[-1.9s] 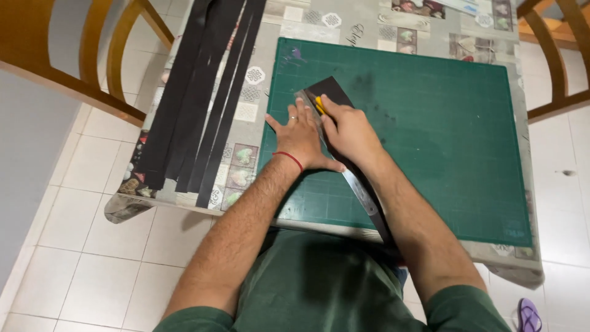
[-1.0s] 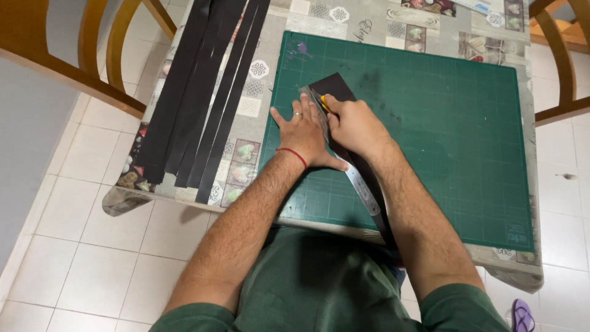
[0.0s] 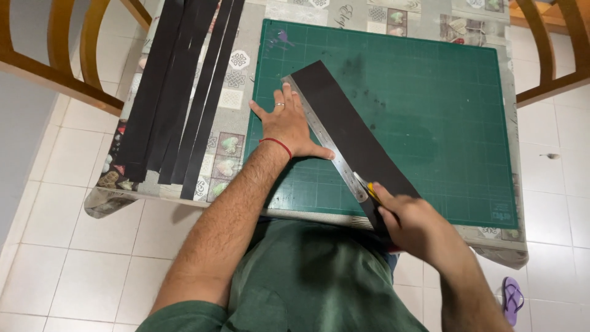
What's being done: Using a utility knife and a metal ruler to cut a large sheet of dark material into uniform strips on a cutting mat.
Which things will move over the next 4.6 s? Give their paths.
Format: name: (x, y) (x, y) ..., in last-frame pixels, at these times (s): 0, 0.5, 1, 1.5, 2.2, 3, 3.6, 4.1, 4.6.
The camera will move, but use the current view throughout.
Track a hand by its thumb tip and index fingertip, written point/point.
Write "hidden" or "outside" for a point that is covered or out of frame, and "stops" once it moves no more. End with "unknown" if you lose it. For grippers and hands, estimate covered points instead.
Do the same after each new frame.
yellow utility knife: (372, 191) (384, 209) (404, 210) (365, 184) (368, 178) (367, 181) (366, 185) stops
metal ruler: (324, 139) (324, 139) (324, 139) (324, 139) (332, 142) (344, 156) (335, 146) (333, 144) (330, 146)
left hand: (334, 160)/(295, 97) (337, 160)/(293, 93) (335, 160)/(293, 93) (337, 157)/(296, 95) (328, 125)/(295, 88) (333, 163)/(333, 148) (316, 104)/(296, 96) (299, 93)/(289, 75) (298, 74)/(292, 74)
right hand: (381, 210)/(374, 191) (401, 234)/(388, 208) (407, 232)/(405, 207) (357, 200)/(371, 195) (361, 204)/(374, 196) (359, 202)/(372, 193) (360, 203)/(369, 194) stops

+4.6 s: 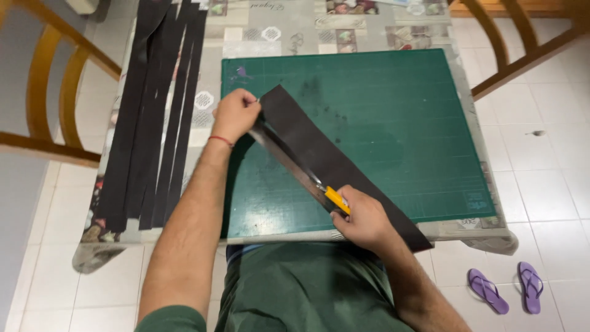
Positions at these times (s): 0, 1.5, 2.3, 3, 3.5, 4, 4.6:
yellow utility knife: (336, 198) (334, 199) (333, 199) (343, 202) (474, 219) (417, 210) (365, 213)
metal ruler: (292, 169) (287, 167) (286, 168) (292, 172) (368, 192) (371, 148) (318, 170)
wide dark sheet: (329, 167) (325, 166) (323, 165) (328, 167) (307, 180) (300, 148) (295, 130)
left hand: (260, 105)/(254, 104) (250, 107)/(256, 104) (250, 109)/(256, 105) (261, 100)/(257, 100) (278, 109)/(257, 99) (282, 127)/(250, 87) (263, 116)/(262, 105)
right hand: (334, 216)/(341, 204) (333, 218)/(336, 204) (333, 217)/(336, 205) (340, 217)/(341, 206) (440, 232)/(456, 225) (394, 226)/(403, 222) (362, 222)/(363, 203)

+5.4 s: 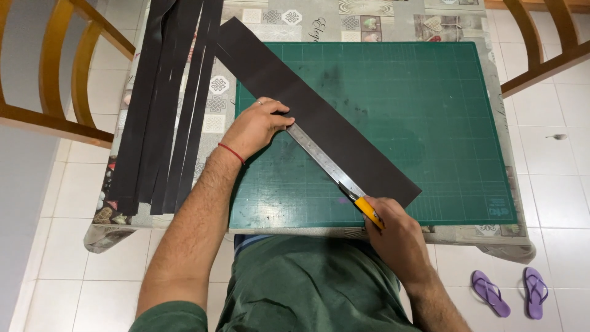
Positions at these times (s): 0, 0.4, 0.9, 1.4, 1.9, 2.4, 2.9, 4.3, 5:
yellow utility knife: (366, 209) (366, 209) (368, 209) (368, 208) (369, 210) (399, 220) (401, 217) (310, 128) (308, 128)
metal ruler: (325, 162) (326, 162) (326, 163) (327, 163) (327, 163) (336, 168) stops
left hand: (286, 126)/(294, 123) (285, 126)/(292, 123) (287, 126)/(291, 124) (285, 126)/(293, 122) (286, 124)/(293, 123) (287, 124)/(292, 121) (287, 124)/(292, 121) (341, 183)/(295, 133) (339, 184)/(293, 133)
right hand: (369, 217)/(366, 199) (369, 216)/(366, 199) (367, 217)/(366, 198) (368, 218)/(366, 198) (369, 219)/(371, 200) (378, 227)/(393, 220) (383, 228)/(398, 227) (318, 137)/(310, 123) (314, 136)/(308, 127)

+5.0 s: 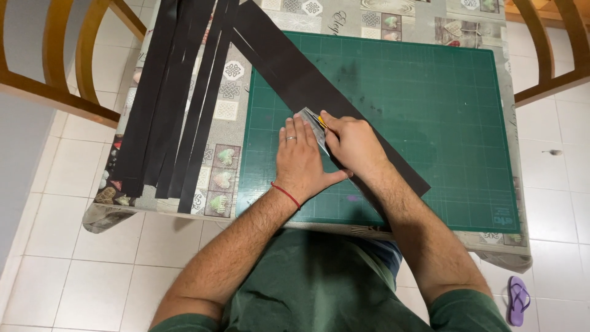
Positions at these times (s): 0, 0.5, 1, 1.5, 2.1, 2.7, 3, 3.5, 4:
yellow utility knife: (321, 122) (319, 122) (331, 138) (360, 172) (395, 213) (418, 240) (431, 237) (364, 153) (325, 126)
right hand: (327, 131)/(321, 121) (325, 133)/(323, 133) (341, 150)/(341, 155) (372, 185)/(368, 183) (407, 229)/(399, 220) (436, 262)/(420, 232) (441, 258)/(428, 224) (371, 171)/(362, 146) (330, 137)/(321, 123)

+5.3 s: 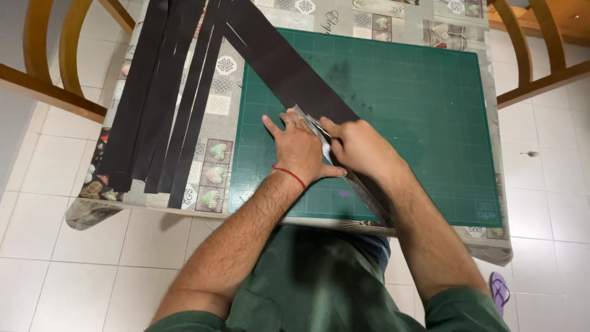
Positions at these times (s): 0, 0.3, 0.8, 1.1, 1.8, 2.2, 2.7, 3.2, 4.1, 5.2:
yellow utility knife: (324, 129) (350, 163) (400, 224) (412, 230) (413, 174) (468, 182) (481, 179) (390, 240) (423, 232) (430, 168)
metal ruler: (338, 165) (338, 165) (338, 165) (338, 165) (338, 165) (338, 165) (338, 165) (348, 177) (366, 172) (419, 108)
wide dark sheet: (313, 98) (313, 98) (313, 98) (313, 98) (324, 102) (337, 111) (407, 104) (414, 102) (414, 102) (408, 95)
narrow dark strip: hidden hidden hidden hidden hidden (273, 85) (273, 85) (287, 96) (209, 112) (202, 94)
left hand: (344, 175)/(302, 122) (346, 175)/(301, 123) (346, 175)/(299, 131) (347, 176)/(299, 129) (345, 174)/(300, 122) (345, 177)/(299, 124) (346, 177)/(301, 122) (340, 158)/(304, 122) (195, 121)/(224, 90) (278, 119)/(274, 102)
right hand: (335, 146)/(325, 138) (365, 180)/(352, 161) (420, 243)/(401, 213) (427, 248)/(414, 219) (390, 180)/(412, 185) (423, 181)/(453, 191) (464, 183)/(491, 179) (386, 235)/(393, 241) (393, 233)/(407, 238) (419, 169)/(434, 170)

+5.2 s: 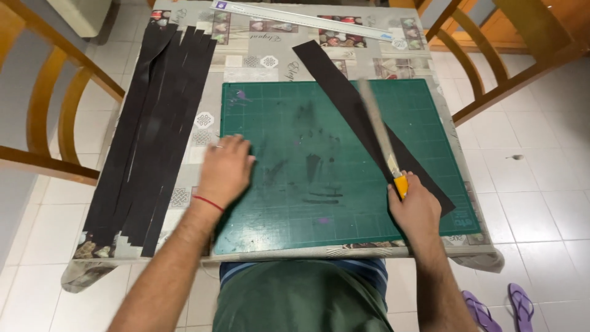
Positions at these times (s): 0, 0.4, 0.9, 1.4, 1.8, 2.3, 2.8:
yellow utility knife: (400, 184) (401, 222) (412, 219) (348, 201) (345, 192) (366, 197) (350, 204)
metal ruler: (379, 131) (366, 165) (360, 168) (296, 165) (295, 160) (308, 168) (297, 174)
wide dark sheet: (365, 122) (354, 142) (343, 178) (323, 187) (334, 191) (359, 200) (360, 195)
left hand: (253, 159)/(249, 145) (320, 177)/(313, 152) (349, 212)/(342, 179) (346, 245)/(332, 205) (354, 245)/(333, 203) (303, 213)/(290, 182) (299, 216)/(289, 183)
right hand: (390, 186)/(405, 185) (388, 228)/(403, 229) (390, 227)/(401, 217) (336, 209)/(337, 188) (334, 200)/(335, 181) (356, 204)/(354, 186) (343, 211)/(339, 197)

